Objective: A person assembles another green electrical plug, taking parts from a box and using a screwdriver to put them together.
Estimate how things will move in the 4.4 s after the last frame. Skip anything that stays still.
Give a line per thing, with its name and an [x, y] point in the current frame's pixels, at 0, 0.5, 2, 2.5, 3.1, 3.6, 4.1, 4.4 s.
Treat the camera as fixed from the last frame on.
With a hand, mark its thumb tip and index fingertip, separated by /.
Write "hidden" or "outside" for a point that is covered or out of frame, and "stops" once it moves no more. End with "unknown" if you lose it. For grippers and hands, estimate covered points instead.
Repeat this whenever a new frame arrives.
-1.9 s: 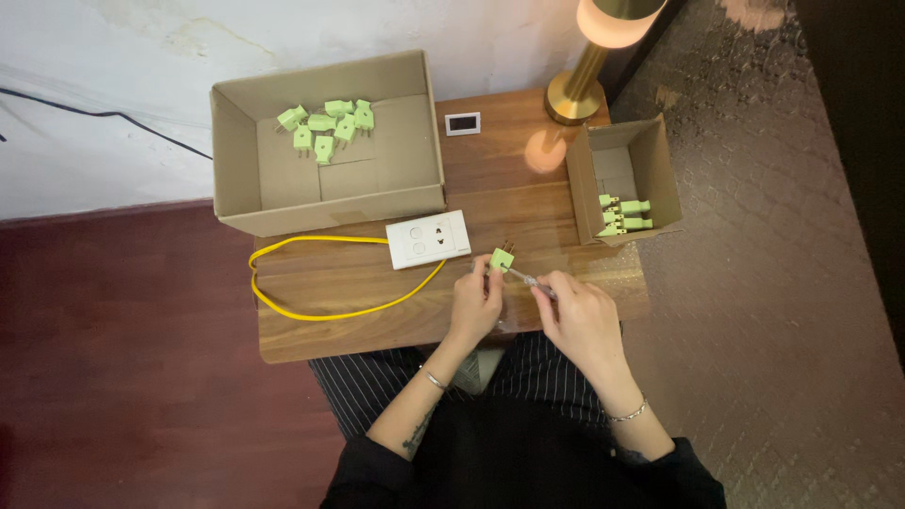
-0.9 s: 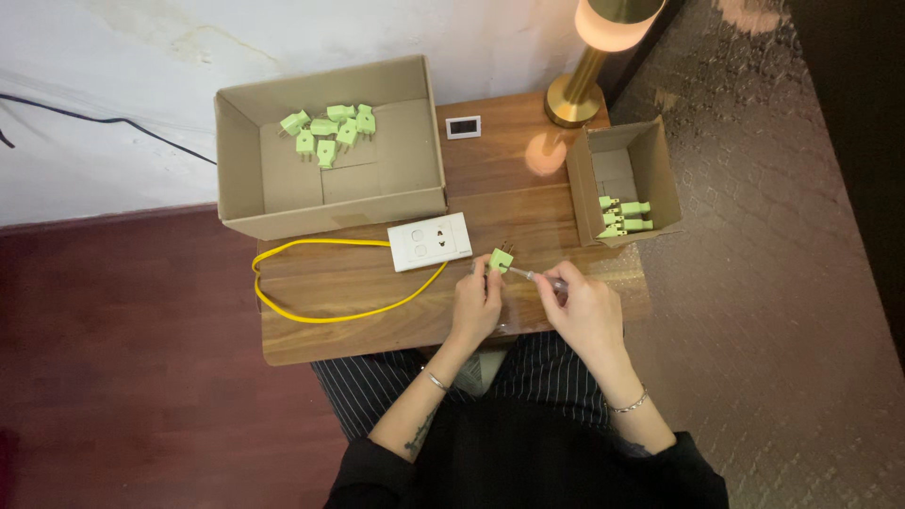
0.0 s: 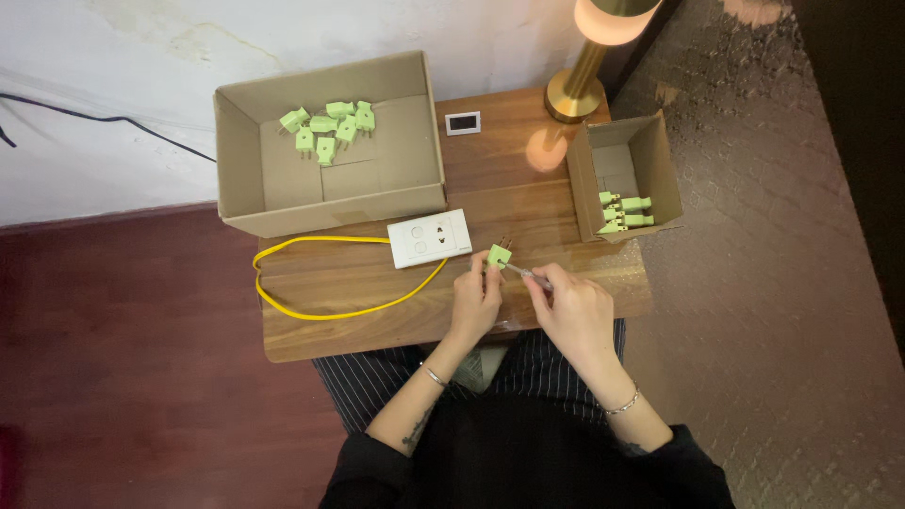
light green two-pin plug: [499, 256] [499, 256] [512, 267] [604, 184] hidden hidden hidden [631, 184]
clear-handled screwdriver: [532, 277] [532, 275] [559, 243] [567, 257] [567, 266] [567, 270] [569, 264] [560, 245]
left hand: [493, 267]/[497, 256] [494, 269]/[497, 258] [512, 273]/[508, 262] [604, 200]/[606, 176] [625, 164]/[633, 172] [630, 166]/[636, 176] [651, 181]/[643, 179] [599, 158]/[619, 156]
right hand: [531, 285]/[538, 279] [529, 282]/[537, 278] [557, 262]/[570, 260] [559, 260]/[570, 259] [559, 264]/[572, 260] [559, 273]/[572, 263] [559, 265]/[573, 259] [556, 258]/[569, 256]

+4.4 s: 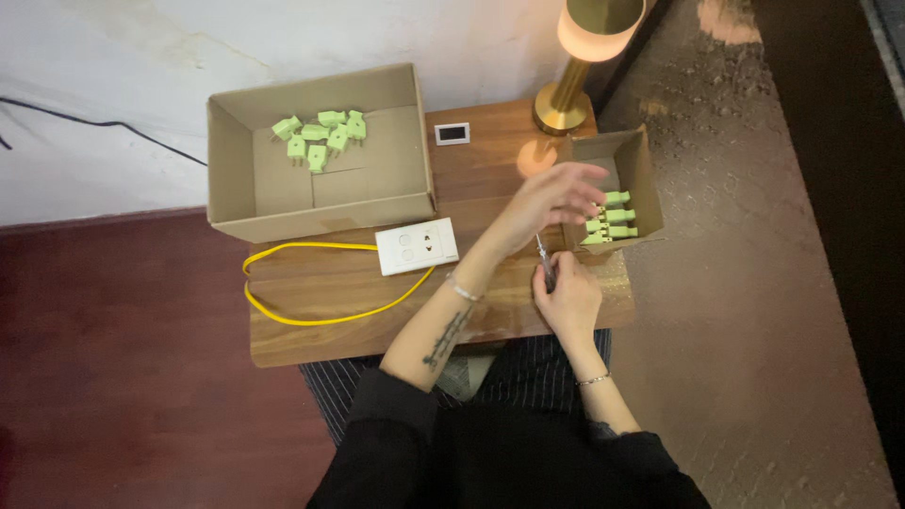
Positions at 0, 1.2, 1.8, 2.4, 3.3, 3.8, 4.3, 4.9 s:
light green two-pin plug: [317, 157] [317, 157] hidden hidden [456, 247] [475, 290] [486, 276] [489, 280]
left hand: [579, 175]/[601, 173] [296, 138]/[292, 136] [316, 152]/[313, 145] [326, 166]/[318, 157] [457, 258]/[450, 242] [472, 275]/[467, 276] [481, 293]/[480, 266] [490, 293]/[478, 274]
right hand: [541, 271]/[554, 269] [540, 269]/[551, 265] [538, 270]/[553, 261] [537, 270]/[550, 258] [537, 280]/[542, 268] [493, 293]/[477, 272] [494, 283]/[486, 260] [499, 288]/[493, 266]

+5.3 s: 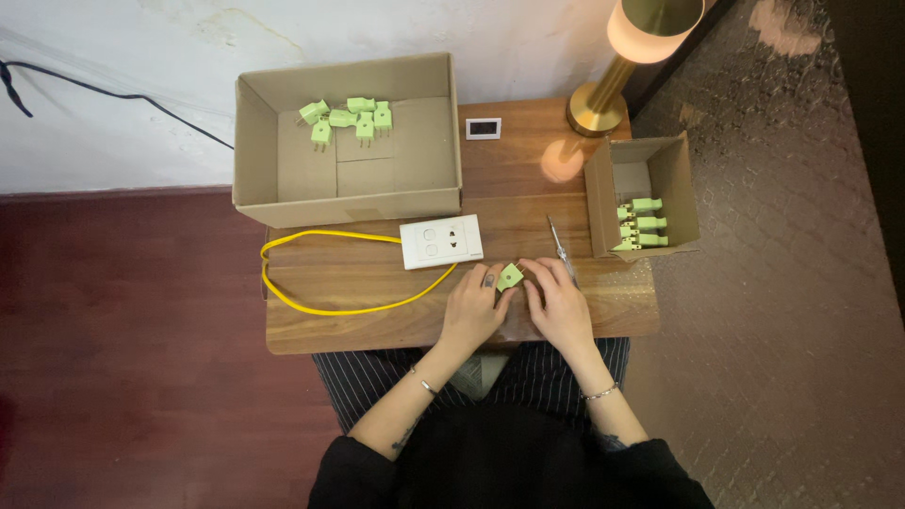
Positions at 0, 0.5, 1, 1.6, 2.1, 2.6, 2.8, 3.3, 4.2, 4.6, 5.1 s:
clear-handled screwdriver: [560, 252] [560, 252] [560, 252] [563, 255] [562, 258] [556, 266] [552, 273] [533, 264] [530, 264] stops
right hand: [527, 284]/[519, 263] [523, 282]/[516, 262] [522, 281]/[519, 254] [563, 275]/[569, 264] [561, 273]/[573, 274] [558, 273]/[563, 264] [553, 267]/[558, 264] [525, 257]/[542, 258] [521, 257]/[538, 263] [511, 261]/[518, 260] [511, 263]/[516, 259]

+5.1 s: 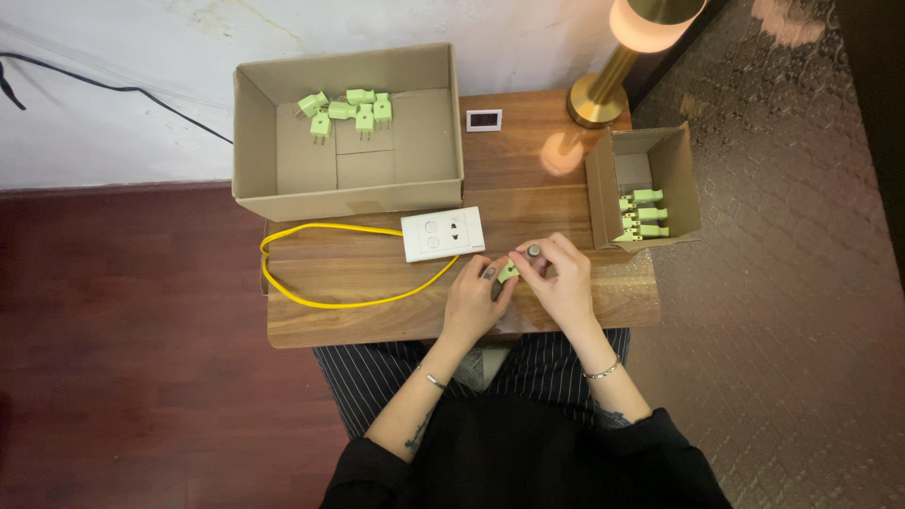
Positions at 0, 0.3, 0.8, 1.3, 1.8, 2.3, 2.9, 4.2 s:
right hand: [513, 255]/[519, 252] [503, 263]/[505, 257] [526, 260]/[516, 250] [528, 265]/[526, 251] [524, 255]/[534, 252] [518, 258]/[537, 255] [524, 261]/[525, 233] [533, 255]/[523, 246]

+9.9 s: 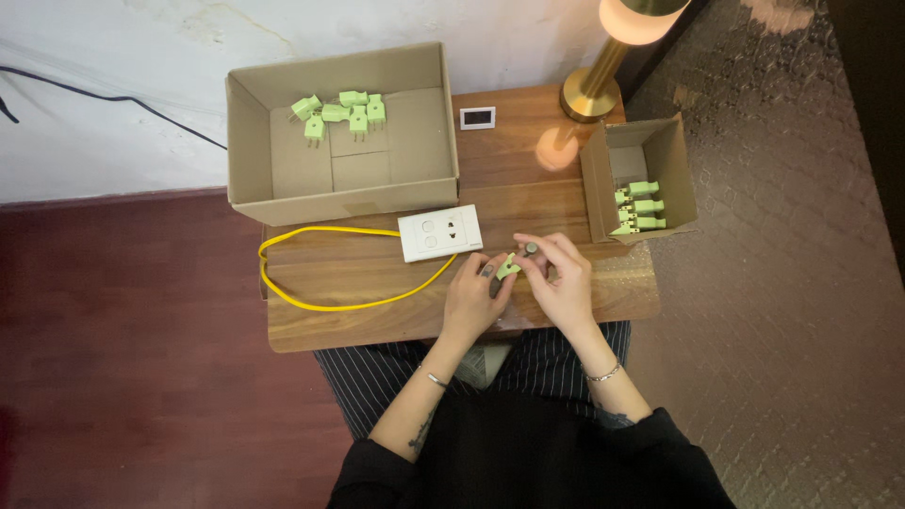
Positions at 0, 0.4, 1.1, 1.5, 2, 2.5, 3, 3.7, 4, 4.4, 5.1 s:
right hand: [515, 257]/[517, 238] [526, 257]/[516, 233] [524, 255]/[523, 242] [522, 264]/[529, 230] [528, 256]/[528, 245] [518, 267]/[527, 245] [517, 262]/[532, 254] [524, 254]/[543, 249] [529, 252]/[523, 236] [519, 260]/[531, 240] [518, 270]/[520, 244]

